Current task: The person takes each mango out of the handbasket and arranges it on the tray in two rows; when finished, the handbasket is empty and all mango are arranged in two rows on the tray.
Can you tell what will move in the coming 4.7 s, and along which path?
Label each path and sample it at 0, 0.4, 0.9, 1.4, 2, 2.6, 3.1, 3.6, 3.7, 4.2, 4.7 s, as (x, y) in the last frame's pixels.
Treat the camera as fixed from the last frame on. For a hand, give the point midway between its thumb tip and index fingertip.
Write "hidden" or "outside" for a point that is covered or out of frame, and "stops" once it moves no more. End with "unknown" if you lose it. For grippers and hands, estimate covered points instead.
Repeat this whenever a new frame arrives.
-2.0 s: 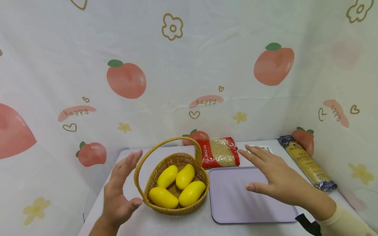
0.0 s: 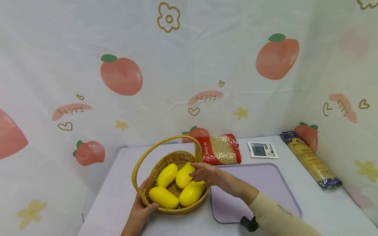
yellow mango: (192, 193) (192, 193) (189, 196) (184, 197) (184, 195) (184, 196) (183, 198) (184, 190) (185, 190) (198, 184) (215, 176)
right hand: (199, 165) (190, 162) (176, 190) (180, 199) (179, 196) (179, 194) (178, 199) (179, 191) (180, 189) (196, 180) (215, 172)

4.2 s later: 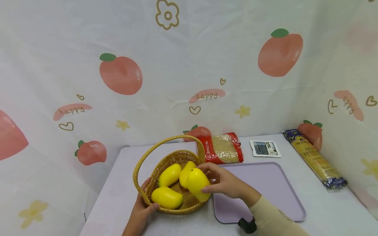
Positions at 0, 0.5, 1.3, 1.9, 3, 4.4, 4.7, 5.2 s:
yellow mango: (199, 184) (216, 177) (231, 174) stops
right hand: (197, 180) (216, 172) (232, 168) (233, 170) (249, 151) (214, 167) (198, 172) (174, 178)

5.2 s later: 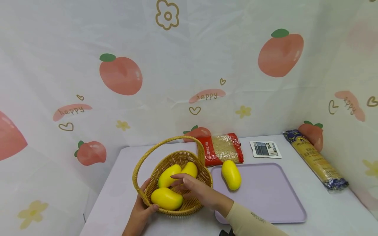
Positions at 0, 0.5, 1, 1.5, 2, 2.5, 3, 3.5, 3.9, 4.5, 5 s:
yellow mango: (167, 199) (167, 199) (168, 201) (168, 200) (166, 200) (168, 196) (177, 186) (194, 185) (211, 184) (234, 176) (249, 171)
right hand: (174, 178) (161, 192) (163, 198) (163, 200) (164, 201) (166, 197) (175, 187) (192, 185) (209, 184) (234, 176) (248, 171)

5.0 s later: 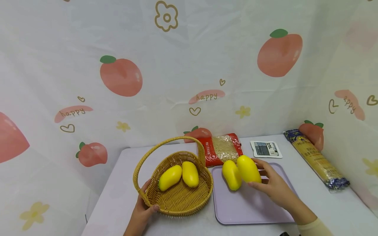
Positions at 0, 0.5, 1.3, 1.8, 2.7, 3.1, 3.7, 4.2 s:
yellow mango: (249, 170) (257, 170) (257, 171) stops
right hand: (248, 171) (256, 170) (258, 171) (258, 170) (256, 162) (252, 157) (244, 154) (222, 162)

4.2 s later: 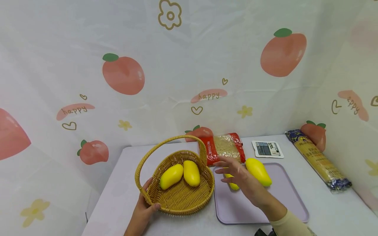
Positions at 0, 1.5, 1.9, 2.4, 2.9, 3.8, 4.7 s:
yellow mango: (191, 173) (191, 173) (187, 172) (182, 178) (178, 177) (186, 175) (210, 187)
right hand: (224, 162) (184, 167) (182, 170) (179, 179) (177, 177) (184, 175) (208, 188)

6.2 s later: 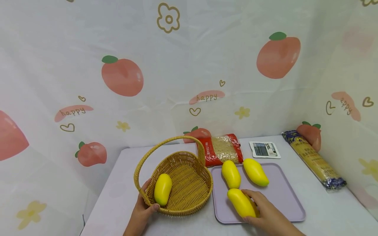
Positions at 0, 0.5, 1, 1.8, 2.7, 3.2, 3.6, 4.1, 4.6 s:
right hand: (240, 207) (245, 206) (243, 207) (241, 210) (245, 194) (247, 178) (234, 173) (205, 178) (187, 171)

